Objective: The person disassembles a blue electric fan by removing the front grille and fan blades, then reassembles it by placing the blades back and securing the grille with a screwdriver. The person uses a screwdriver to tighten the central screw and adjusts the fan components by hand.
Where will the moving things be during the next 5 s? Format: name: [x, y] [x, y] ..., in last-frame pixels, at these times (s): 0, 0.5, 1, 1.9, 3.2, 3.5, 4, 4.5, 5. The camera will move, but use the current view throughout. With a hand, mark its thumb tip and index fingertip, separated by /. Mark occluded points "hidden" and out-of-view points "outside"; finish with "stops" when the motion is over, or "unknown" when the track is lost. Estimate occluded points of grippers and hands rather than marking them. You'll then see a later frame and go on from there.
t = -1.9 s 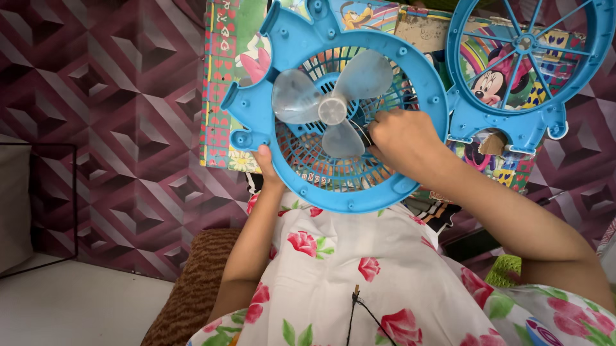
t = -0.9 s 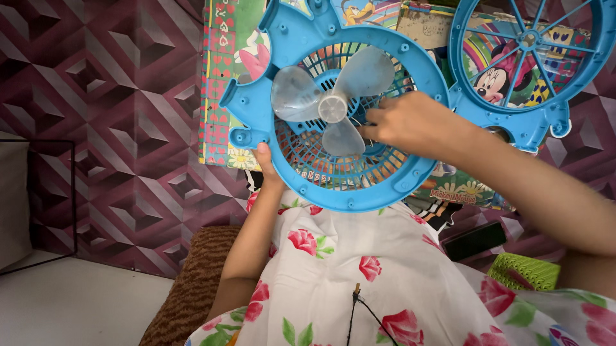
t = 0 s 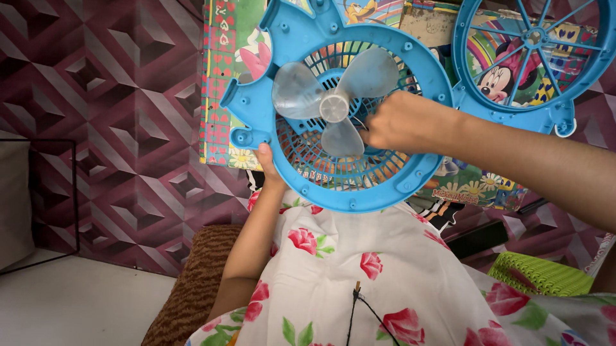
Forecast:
left hand: [263, 147]/[268, 113] [262, 148]/[273, 114] [263, 147]/[271, 113] [262, 149]/[269, 116] [261, 149]/[272, 116] [257, 149]/[275, 113] [248, 141]/[258, 119] [236, 116]/[260, 94] [240, 112]/[263, 90]
right hand: [388, 132]/[379, 130] [385, 137]/[382, 135] [380, 136]/[373, 130] [380, 136]/[376, 136] [407, 134]/[381, 121] [401, 136]/[397, 129] [437, 116]/[436, 106] [419, 154]/[430, 124] [383, 154]/[383, 142]

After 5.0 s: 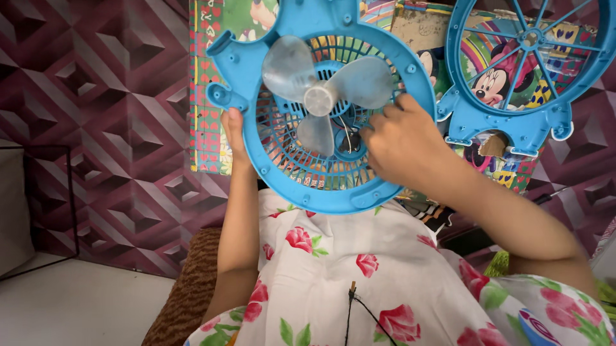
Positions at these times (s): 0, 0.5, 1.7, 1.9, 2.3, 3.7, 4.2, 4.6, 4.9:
blue fan housing with translucent blades: [327, 108] [337, 103] [334, 105] [331, 107] [332, 109] [344, 99] stops
left hand: [231, 111]/[255, 89] [240, 113]/[257, 90] [238, 113]/[253, 91] [235, 115]/[251, 92] [235, 117]/[251, 99] [254, 137]/[264, 90] stops
right hand: [376, 153]/[376, 141] [380, 145]/[371, 134] [378, 143]/[375, 136] [387, 144]/[381, 136] [439, 131]/[422, 125] [363, 161]/[375, 141] [376, 148]/[372, 137] [371, 145]/[358, 141] [375, 139]/[369, 135]

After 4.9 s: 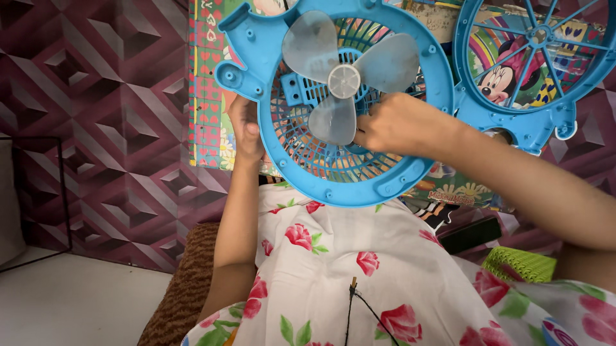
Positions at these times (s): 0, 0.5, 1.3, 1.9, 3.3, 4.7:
left hand: [254, 129]/[265, 82] [255, 130]/[266, 83] [260, 141]/[263, 74] [259, 135]/[265, 76] [260, 130]/[263, 76] [253, 129]/[252, 89]
right hand: [379, 133]/[373, 129] [377, 135]/[376, 132] [376, 137]/[370, 133] [375, 137]/[364, 134] [358, 145]/[364, 136] [450, 117]/[453, 97]

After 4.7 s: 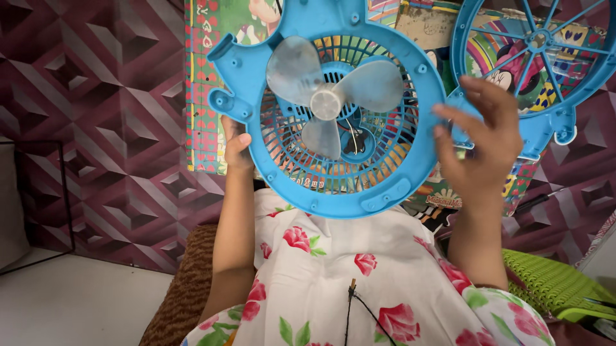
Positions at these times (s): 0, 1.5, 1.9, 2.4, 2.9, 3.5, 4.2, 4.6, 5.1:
blue fan housing with translucent blades: [334, 110] [333, 109] [332, 108] [334, 109] [336, 111] [340, 104] [342, 97] [346, 100] [345, 105]
left hand: [245, 137]/[244, 97] [249, 133]/[250, 86] [249, 131]/[252, 88] [249, 133]/[254, 90] [248, 134]/[253, 92] [249, 130]/[254, 74] [244, 110]/[259, 70] [261, 108]/[269, 77] [259, 112]/[270, 76]
right hand: [436, 125]/[437, 105] [381, 141]/[382, 140] [380, 137]/[381, 137] [382, 150]/[381, 147] [454, 118]/[451, 110] [433, 116]/[442, 95] outside outside outside

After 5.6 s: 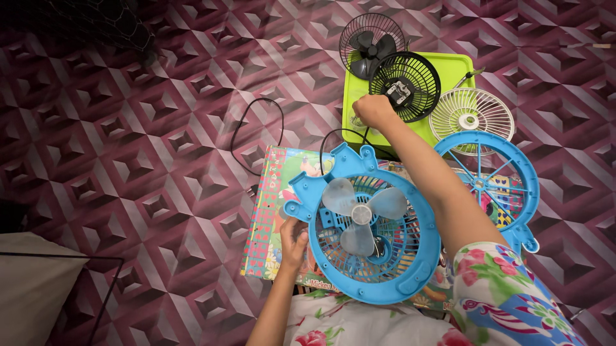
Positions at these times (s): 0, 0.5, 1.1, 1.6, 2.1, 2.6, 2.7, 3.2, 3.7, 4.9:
left hand: [305, 234]/[309, 214] [306, 232]/[309, 210] [306, 232]/[309, 209] [306, 232]/[309, 208] [303, 229]/[309, 210] [302, 229]/[309, 211] [300, 224]/[309, 210] [261, 217]/[260, 212] [408, 285]/[426, 271] [339, 260]/[328, 231]
right hand: [364, 114]/[360, 116] [360, 112]/[361, 114] [362, 117]/[363, 116] [362, 121]/[362, 115] [365, 119]/[363, 120] [356, 121]/[362, 118] [356, 121]/[362, 118] [415, 166]/[416, 159] [414, 266]/[410, 262] [431, 250]/[431, 234]

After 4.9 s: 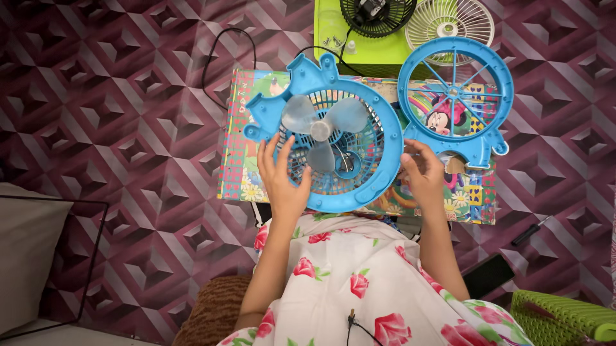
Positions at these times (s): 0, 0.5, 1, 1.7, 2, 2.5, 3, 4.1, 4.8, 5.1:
blue fan housing with translucent blades: [332, 136] [333, 136] [331, 126] [301, 131] [296, 129] [313, 120] [319, 111] [338, 134] [344, 134] [343, 134]
left hand: [308, 170]/[293, 139] [318, 168]/[303, 141] [343, 172]/[351, 152] [361, 171]/[359, 145] [367, 167]/[350, 132] [365, 164]/[365, 136] [347, 160]/[360, 131] [269, 179]/[267, 158] [274, 170]/[274, 148] [281, 190]/[284, 179]
right hand: [403, 155]/[404, 141] [381, 167]/[379, 148] [380, 163]/[386, 130] [348, 180]/[342, 126] [336, 179]/[326, 124] [363, 162]/[365, 103] [374, 155]/[377, 87] [403, 152]/[386, 145] [426, 144]/[403, 138] [424, 143]/[403, 136]

